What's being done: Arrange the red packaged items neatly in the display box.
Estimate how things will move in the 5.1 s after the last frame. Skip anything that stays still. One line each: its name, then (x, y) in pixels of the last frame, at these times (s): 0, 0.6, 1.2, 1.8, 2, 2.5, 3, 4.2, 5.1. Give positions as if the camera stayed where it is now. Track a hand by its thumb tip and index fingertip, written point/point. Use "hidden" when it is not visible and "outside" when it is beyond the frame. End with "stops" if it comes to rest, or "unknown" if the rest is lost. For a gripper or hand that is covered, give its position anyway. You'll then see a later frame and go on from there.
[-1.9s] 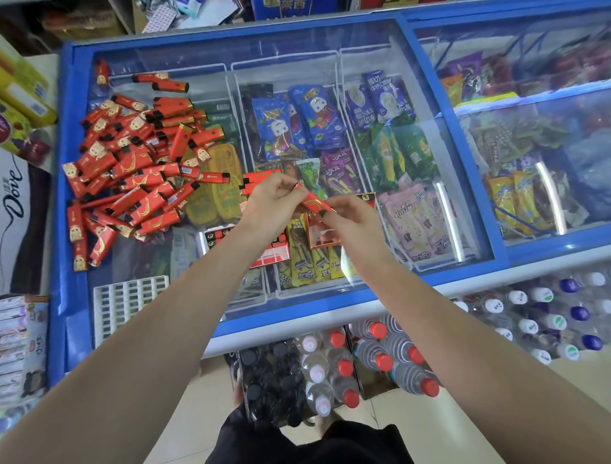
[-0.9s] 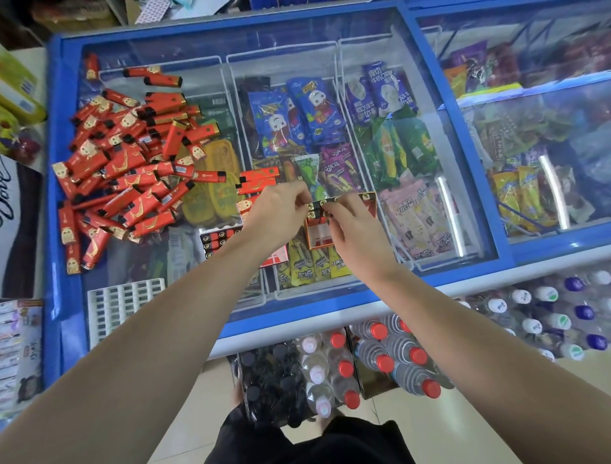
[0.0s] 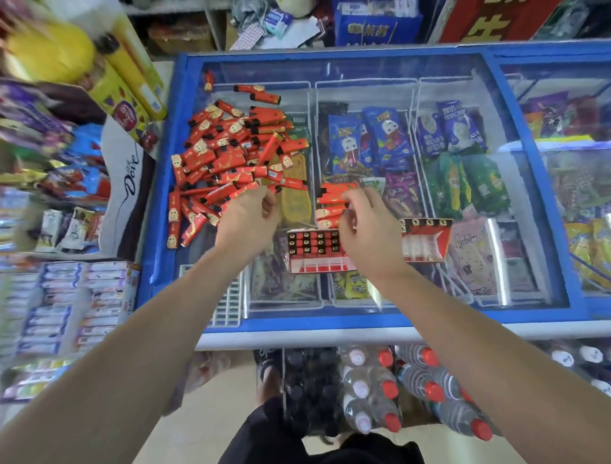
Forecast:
bunch of red lighters: hidden hidden hidden (221, 195) (227, 196) (220, 188) (215, 170) (223, 188) (325, 198)
bunch of red lighters: hidden hidden hidden hidden hidden hidden (258, 177) (263, 177) (386, 200)
left hand: (271, 208)/(275, 206) (191, 229)/(188, 220) (197, 219)/(192, 216) (214, 201)/(210, 191) (217, 203)/(214, 190) (217, 195)/(214, 186) (218, 185)/(215, 165) (223, 193)/(221, 183) (340, 210)/(328, 208)
right hand: (348, 213)/(343, 202) (251, 233)/(240, 208) (246, 232)/(241, 210) (239, 216)/(239, 207) (233, 209)/(243, 197) (246, 211)/(246, 197) (253, 184)/(253, 170) (246, 183)/(262, 185) (369, 208)/(379, 179)

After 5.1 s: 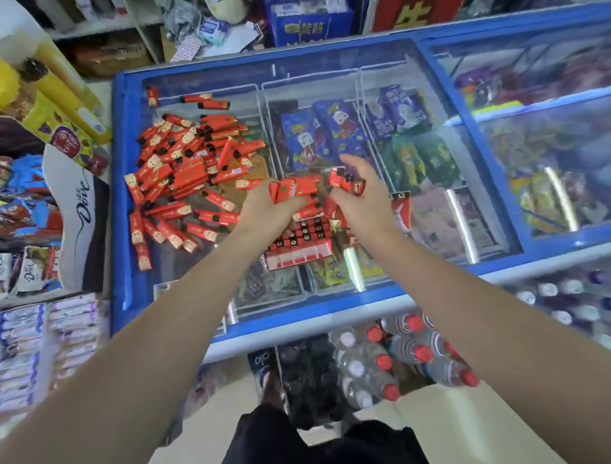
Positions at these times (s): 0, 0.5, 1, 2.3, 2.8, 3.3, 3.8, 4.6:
bunch of red lighters: (288, 189) (350, 198) (352, 195) (386, 205) (393, 209) (366, 196) (362, 198) (390, 213)
bunch of red lighters: (346, 182) (413, 220) (407, 214) (413, 218) (421, 220) (420, 203) (406, 205) (420, 214)
left hand: (304, 199)/(293, 198) (361, 206)/(352, 196) (361, 201)/(345, 185) (406, 214)/(394, 208) (412, 228)/(402, 216) (378, 205)/(370, 192) (374, 206)/(361, 197) (415, 219)/(407, 222)
right hand: (331, 192)/(335, 163) (410, 222)/(404, 203) (402, 217)/(397, 208) (408, 188)/(402, 193) (411, 188)/(406, 193) (412, 207)/(414, 203) (403, 208)/(397, 197) (415, 185)/(410, 183)

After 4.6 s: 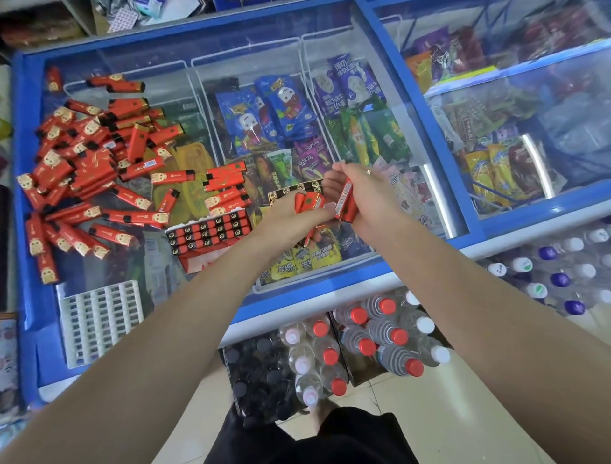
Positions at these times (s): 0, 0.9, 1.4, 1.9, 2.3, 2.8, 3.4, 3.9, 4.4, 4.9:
bunch of red lighters: (308, 204) (273, 190) (269, 188) (268, 184) (260, 186) (252, 194) (246, 193) (254, 199) (262, 198) (261, 196)
bunch of red lighters: (346, 202) (342, 193) (340, 187) (328, 200) (285, 211) (281, 211) hidden hidden hidden hidden
red lighter: hidden hidden hidden hidden hidden (261, 216) (275, 209) (297, 200) (293, 212) hidden
left hand: (335, 209)/(328, 212) (289, 196)/(273, 180) (282, 196)/(269, 184) (284, 194)/(271, 186) (276, 202)/(265, 190) (274, 193)/(269, 197) (271, 194)/(261, 190) (270, 195)/(266, 202) (273, 200)/(269, 197) (276, 196)/(271, 199)
right hand: (338, 169)/(332, 168) (341, 184)/(337, 187) (334, 192)/(334, 180) (328, 175)/(310, 167) (302, 206)/(289, 198) (295, 209)/(286, 204) (303, 216)/(287, 194) (318, 203)/(313, 192) (312, 215)/(300, 209) (312, 215)/(297, 201)

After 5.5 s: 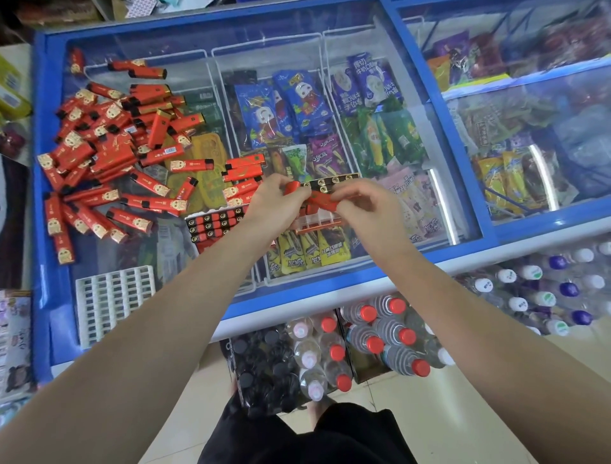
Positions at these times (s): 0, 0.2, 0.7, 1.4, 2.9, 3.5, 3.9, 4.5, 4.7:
bunch of red lighters: (292, 189) (291, 191) (293, 191) (303, 199) hidden hidden hidden hidden hidden
bunch of red lighters: (243, 167) (243, 167) (243, 167) (243, 167) (243, 167) (243, 167) (235, 166) (229, 169) (231, 157)
left hand: (306, 186)/(301, 186) (302, 192)/(298, 184) (298, 189)/(298, 184) (307, 196)/(298, 187) (295, 214)/(304, 185) (177, 179)/(177, 161) (163, 189)/(166, 175) (120, 173)/(111, 151) (123, 179)/(113, 149)
right hand: (338, 208)/(331, 199) (349, 199)/(340, 197) (329, 198)/(322, 199) (332, 195)/(333, 207) (352, 202)/(348, 196) (240, 167)/(239, 148) (230, 179)/(234, 150) (233, 184)/(233, 158) (226, 167)/(231, 157)

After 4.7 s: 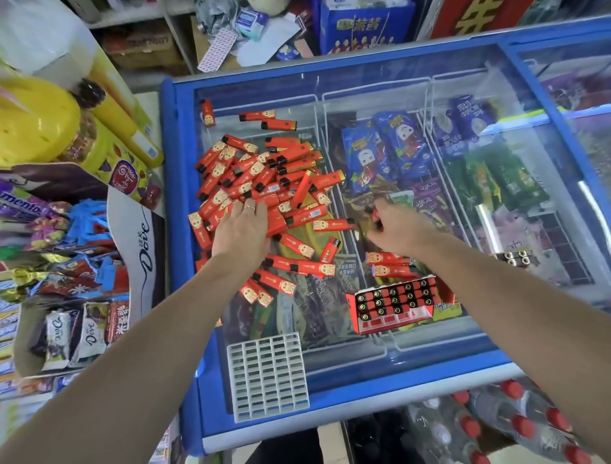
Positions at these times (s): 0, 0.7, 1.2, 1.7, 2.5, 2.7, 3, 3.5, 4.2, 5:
bunch of red lighters: (270, 221) (251, 201) (220, 206) (228, 208) (421, 259) (381, 261) (355, 268) (452, 265) (459, 256) (467, 257)
bunch of red lighters: (376, 218) (316, 189) (263, 186) (278, 192) (492, 259) (486, 264) (461, 253) (521, 251) (564, 273) (587, 272)
left hand: (266, 238)/(259, 207) (256, 211)/(253, 214) (237, 202)/(239, 211) (257, 207)/(251, 212) (460, 273)/(433, 277) (411, 263)/(397, 267) (378, 252)/(373, 256) (473, 294)/(460, 284) (491, 269)/(434, 243) (497, 276)/(456, 256)
right hand: (373, 229)/(375, 218) (304, 210)/(312, 202) (279, 208)/(262, 197) (276, 205)/(276, 200) (475, 277)/(483, 269) (470, 280)/(477, 271) (452, 267)/(451, 251) (501, 263)/(506, 257) (552, 280)/(558, 280) (568, 260)/(562, 274)

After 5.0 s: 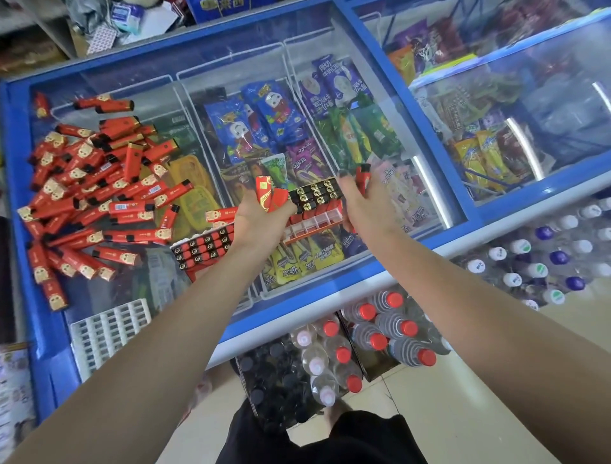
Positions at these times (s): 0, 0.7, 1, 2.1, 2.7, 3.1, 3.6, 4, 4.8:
bunch of red lighters: (270, 194) (272, 213) (263, 209) (272, 205) (272, 206) (272, 207) (274, 207) (265, 198) (277, 199)
bunch of red lighters: (361, 186) (311, 201) (308, 198) (314, 209) (305, 221) hidden hidden hidden hidden
red lighter: hidden hidden hidden hidden hidden hidden hidden (283, 233) (329, 209)
left hand: (292, 205)/(269, 197) (307, 235)/(287, 223) (287, 232)/(276, 216) (283, 218)/(270, 204) (283, 217)/(268, 201) (282, 218)/(268, 201) (282, 218)/(267, 202) (278, 201)/(282, 211) (283, 205)/(274, 199)
right hand: (339, 177)/(344, 192) (305, 190)/(310, 200) (292, 202)/(297, 201) (310, 211)/(313, 222) (315, 223)/(301, 214) (312, 225)/(302, 216) (315, 235)/(305, 227) (305, 207)/(296, 209) (330, 213)/(328, 211)

